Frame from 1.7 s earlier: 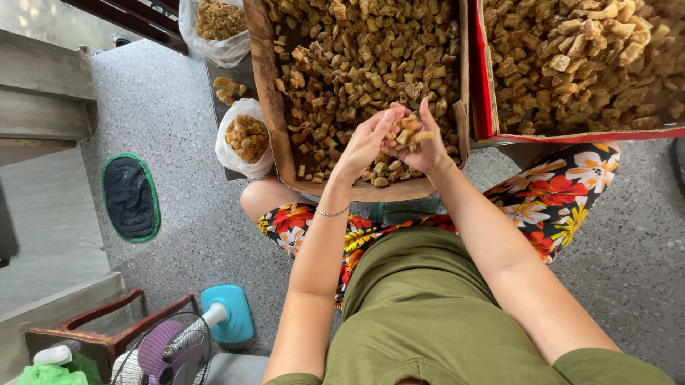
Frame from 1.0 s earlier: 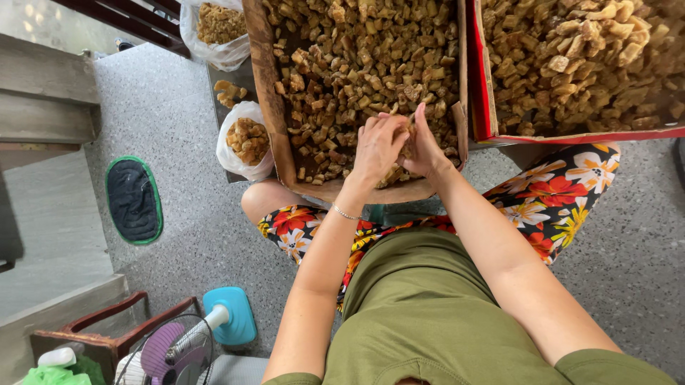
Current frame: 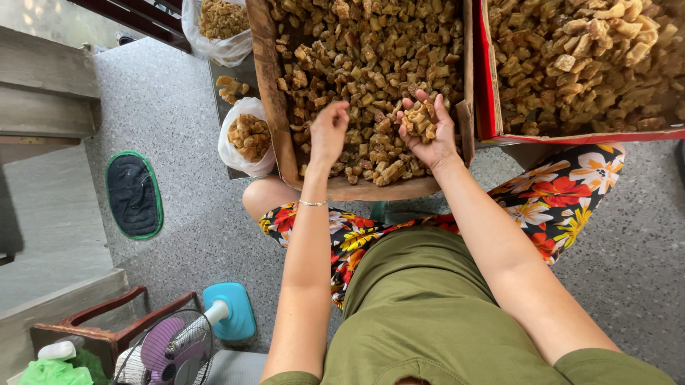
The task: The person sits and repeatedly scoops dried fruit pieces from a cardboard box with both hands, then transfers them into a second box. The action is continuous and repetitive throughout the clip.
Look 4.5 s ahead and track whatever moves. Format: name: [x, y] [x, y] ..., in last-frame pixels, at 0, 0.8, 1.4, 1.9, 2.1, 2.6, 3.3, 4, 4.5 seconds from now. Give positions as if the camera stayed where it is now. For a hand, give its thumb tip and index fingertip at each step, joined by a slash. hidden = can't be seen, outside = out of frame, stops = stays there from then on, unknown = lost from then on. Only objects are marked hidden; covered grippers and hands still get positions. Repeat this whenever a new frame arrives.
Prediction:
handful of dried fruit pieces: [420, 119] [407, 126] [422, 118] [406, 129] [405, 127] [501, 39] hidden hidden hidden
left hand: [348, 114]/[348, 100] [375, 124]/[381, 110] [380, 166]/[379, 151] [384, 123]/[385, 102] [372, 124]/[373, 103] [397, 179]/[377, 138] [378, 169]/[378, 147] [371, 128]/[376, 111] [378, 134]/[402, 108]
right hand: [441, 95]/[419, 94] [437, 96]/[408, 98] [443, 93]/[424, 94] [430, 99]/[399, 100] [423, 101]/[400, 99] outside/[517, 3] [454, 68]/[441, 68] [428, 99]/[388, 106] [424, 101]/[386, 108]

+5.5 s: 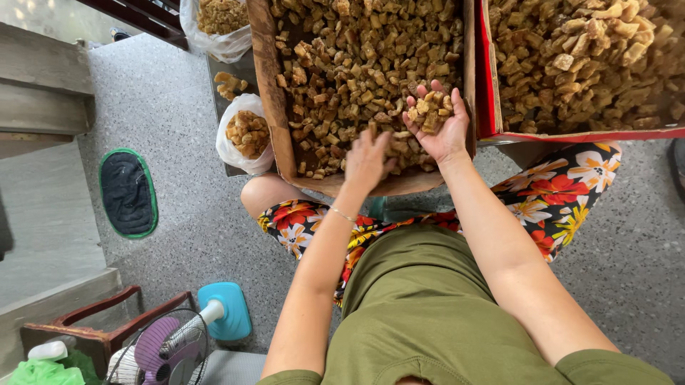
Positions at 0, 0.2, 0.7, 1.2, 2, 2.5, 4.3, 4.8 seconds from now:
handful of dried fruit pieces: [430, 111] [428, 114] [407, 124] [405, 127] [402, 132] [404, 128] hidden hidden
left hand: [395, 163]/[385, 136] [356, 154]/[352, 136] [369, 125]/[377, 115] [369, 114]/[371, 105] [386, 115]/[389, 103] [373, 111]/[377, 100] [455, 157]/[460, 138] [401, 158]/[408, 145]
right hand: [456, 90]/[435, 84] [452, 90]/[431, 85] [435, 95]/[402, 95] [427, 98]/[398, 102] [424, 100]/[387, 111] [423, 100]/[391, 103] outside [441, 104]/[437, 94]

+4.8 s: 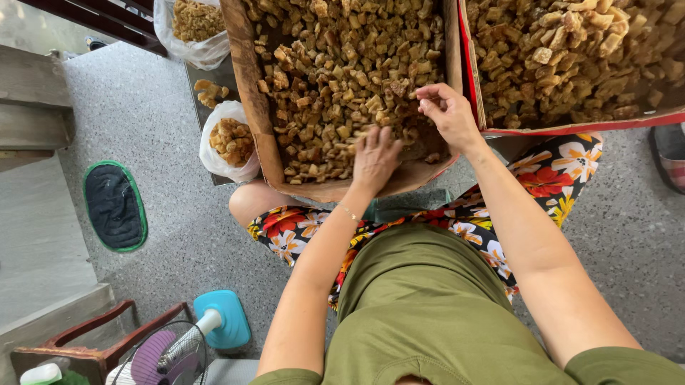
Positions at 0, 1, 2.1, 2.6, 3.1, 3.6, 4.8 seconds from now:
handful of dried fruit pieces: hidden [380, 139] [385, 138] [389, 129] [381, 135] [382, 135] [390, 135]
left hand: [388, 159]/[394, 146] [352, 113]/[358, 110] [348, 166]/[345, 146] [312, 137]/[328, 133] [355, 130]/[361, 111] [364, 131]/[370, 115] [333, 136]/[330, 110]
right hand: [423, 104]/[419, 95] [404, 105]/[362, 113] [384, 122]/[379, 113] [403, 106]/[386, 104] [398, 110]/[374, 112] [395, 112]/[374, 113] [394, 110]/[381, 110]

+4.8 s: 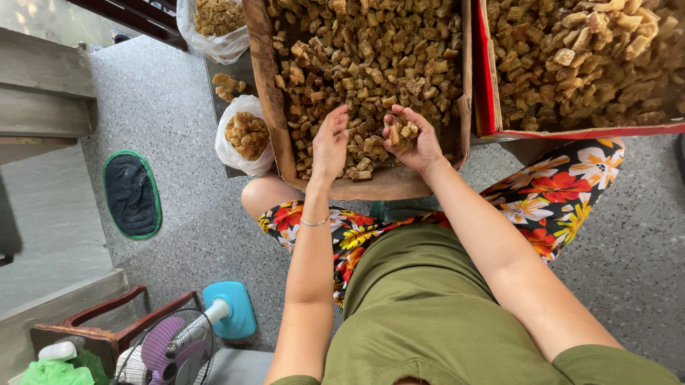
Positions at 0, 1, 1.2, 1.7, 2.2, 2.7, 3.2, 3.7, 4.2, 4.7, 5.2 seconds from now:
handful of dried fruit pieces: hidden hidden hidden [361, 131] [399, 131] [417, 122] [408, 126] [406, 132] [401, 130] [401, 128] [436, 114]
left hand: [345, 132]/[344, 106] [387, 157]/[374, 135] [378, 158]/[372, 133] [371, 141]/[368, 119] [384, 134]/[398, 125] [400, 165]/[395, 139] [363, 158]/[362, 147] [380, 137]/[391, 114] [382, 115]/[389, 88] [362, 126]/[364, 102] [370, 167]/[365, 150]
right hand: [408, 108]/[395, 108] outside [430, 80]/[422, 86] [416, 104]/[399, 105] [417, 102]/[385, 109] [422, 103]/[421, 89] [422, 99]/[404, 98] [423, 98]/[392, 101] [422, 100]/[389, 102] [423, 99]/[393, 100] [461, 94]/[444, 91]

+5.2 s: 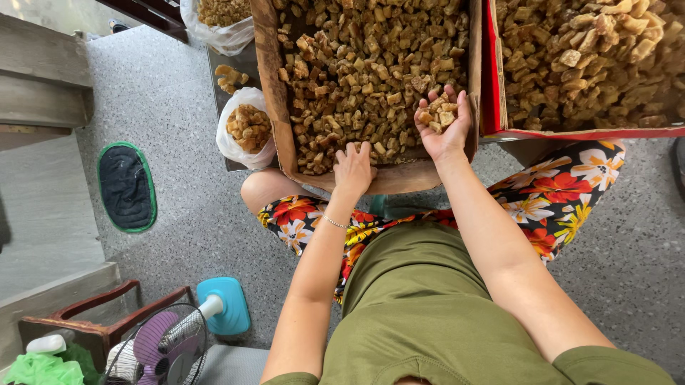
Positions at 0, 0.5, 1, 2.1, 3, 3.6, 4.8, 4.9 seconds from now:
handful of dried fruit pieces: [439, 112] [419, 117] [409, 124] hidden hidden hidden hidden hidden
left hand: [371, 164]/[366, 147] [356, 149]/[355, 137] [387, 135]/[394, 107] [432, 138]/[420, 90] [406, 106]/[408, 86] [369, 136]/[364, 120] [372, 105]/[378, 105] [371, 99]/[386, 106]
right hand: [465, 93]/[448, 89] [445, 90]/[421, 86] [427, 99]/[407, 95] outside [451, 90]/[454, 79] [432, 116]/[421, 96] [427, 98]/[396, 99] [426, 99]/[391, 101]

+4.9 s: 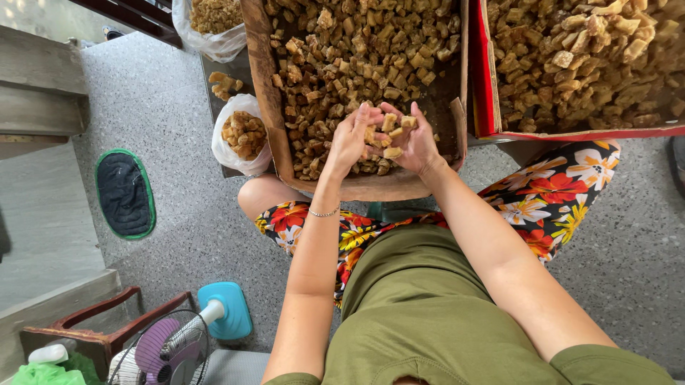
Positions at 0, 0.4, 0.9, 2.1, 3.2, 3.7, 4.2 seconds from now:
left hand: [361, 105]/[376, 111] [350, 98]/[384, 109] [388, 146]/[384, 129] [363, 115]/[379, 119] [382, 117]/[378, 115] [373, 131]/[365, 114] [378, 130]/[371, 118]
right hand: [416, 104]/[382, 105] [418, 102]/[377, 108] [425, 97]/[383, 100] [395, 113]/[372, 116] [411, 105]/[381, 107] [396, 119]/[386, 114] [388, 123]/[384, 122]

